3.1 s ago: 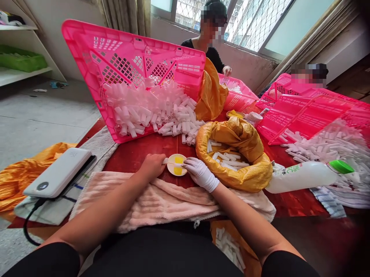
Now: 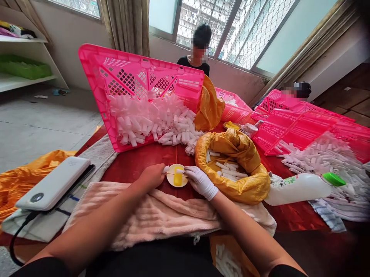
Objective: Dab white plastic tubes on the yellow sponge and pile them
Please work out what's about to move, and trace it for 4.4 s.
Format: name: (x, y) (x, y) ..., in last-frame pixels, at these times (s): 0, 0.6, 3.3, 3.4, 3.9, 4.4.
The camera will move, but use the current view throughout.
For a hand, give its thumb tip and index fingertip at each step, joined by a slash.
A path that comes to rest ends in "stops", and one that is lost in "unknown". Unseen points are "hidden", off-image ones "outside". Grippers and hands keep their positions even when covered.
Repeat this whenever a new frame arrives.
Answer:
white plastic tube: (182, 171) (180, 180) hidden hidden hidden hidden
white plastic tube: hidden hidden (213, 150) (204, 153) (184, 169) (181, 173)
right hand: (188, 176)/(181, 172) (186, 183)/(181, 182) (210, 153)/(209, 153) (206, 157)/(204, 155) (186, 172)/(183, 166) (188, 179)/(181, 172)

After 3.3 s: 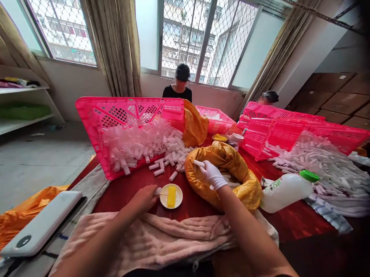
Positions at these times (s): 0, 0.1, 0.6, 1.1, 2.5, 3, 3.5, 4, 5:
white plastic tube: (200, 164) (192, 167) (176, 187) (173, 192) (174, 198) (202, 228) hidden hidden hidden
short white plastic tube cap: (158, 192) (158, 192) (158, 190) (158, 190) (168, 200) (190, 230) hidden hidden hidden
white plastic tube: hidden hidden hidden hidden hidden hidden hidden (205, 166) (173, 195)
left hand: (157, 195)/(157, 194) (158, 196)/(158, 195) (158, 194)/(158, 193) (159, 194)/(157, 192) (170, 204)/(167, 204) (193, 224)/(187, 224) (179, 178)/(181, 176) (154, 197)/(156, 195) (156, 194)/(158, 194)
right hand: (198, 167)/(198, 167) (194, 172)/(193, 170) (178, 190)/(175, 184) (180, 196)/(173, 190) (179, 195)/(177, 193) (210, 222)/(207, 227) (252, 232)/(246, 227) (201, 168)/(202, 169) (179, 200)/(173, 196)

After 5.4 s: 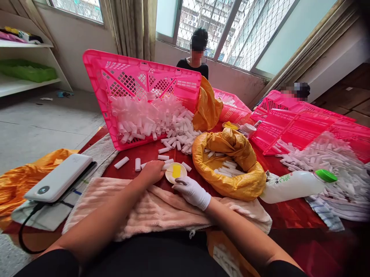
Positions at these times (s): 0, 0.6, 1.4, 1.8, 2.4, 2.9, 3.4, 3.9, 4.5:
white plastic tube: (180, 181) (187, 183) (249, 247) hidden hidden hidden hidden hidden hidden
short white plastic tube cap: (165, 167) (180, 186) (238, 240) hidden hidden hidden hidden hidden hidden
white plastic tube: hidden hidden hidden hidden (186, 165) (179, 170) (179, 177) (181, 169) (190, 190)
short white plastic tube cap: hidden hidden hidden hidden (165, 168) (166, 167) (167, 167) (172, 170) (182, 193)
left hand: (164, 170)/(164, 169) (182, 189)/(178, 189) (197, 169)/(194, 171) (189, 160)/(191, 157) (163, 172)/(165, 168) (165, 170)/(166, 168) (165, 170)/(167, 168) (170, 173)/(173, 168) (190, 196)/(184, 201)
right hand: (178, 187)/(172, 188) (190, 173)/(190, 182) (260, 244)/(254, 244) (242, 188)/(238, 185) (189, 166)/(184, 162) (186, 173)/(179, 168) (185, 181)/(179, 179) (187, 169)/(186, 165) (192, 175)/(191, 186)

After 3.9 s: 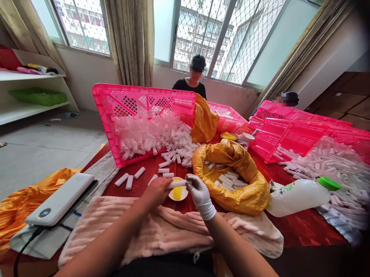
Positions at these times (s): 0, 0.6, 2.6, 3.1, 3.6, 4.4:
white bottle with green cap: (301, 196) (301, 196) (176, 161) (190, 155) (182, 146) (183, 144)
white plastic tube: (181, 183) (190, 206) hidden hidden hidden hidden
short white plastic tube cap: (172, 185) (183, 210) hidden hidden hidden hidden
left hand: (170, 188)/(173, 183) (191, 213)/(185, 219) unknown
right hand: (186, 183)/(186, 179) (192, 189)/(191, 201) (223, 178)/(204, 164) (206, 151)/(183, 153) (173, 164)/(186, 144) (171, 160)/(183, 144)

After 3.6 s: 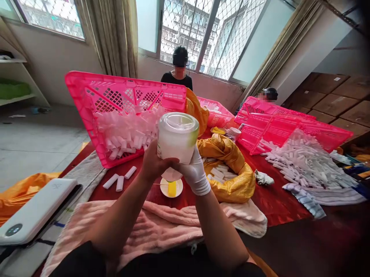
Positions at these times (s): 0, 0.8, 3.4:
left hand: (180, 160)/(172, 141) (177, 156)/(168, 141) (179, 189)/(185, 185)

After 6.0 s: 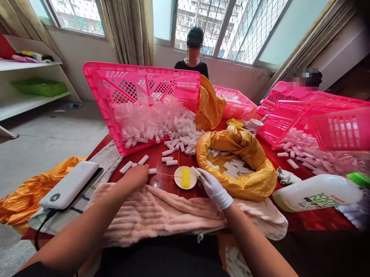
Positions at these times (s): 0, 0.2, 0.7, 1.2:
white plastic tube: (197, 172) (191, 168) (187, 171) (186, 178)
short white plastic tube cap: (151, 171) (169, 170) stops
left hand: (147, 173)/(149, 172) (163, 174)/(165, 172) (167, 176)/(168, 175) (165, 176)/(165, 176)
right hand: (197, 175)/(192, 169) (194, 170)/(189, 164) (195, 173)/(189, 169) (196, 180)/(187, 179)

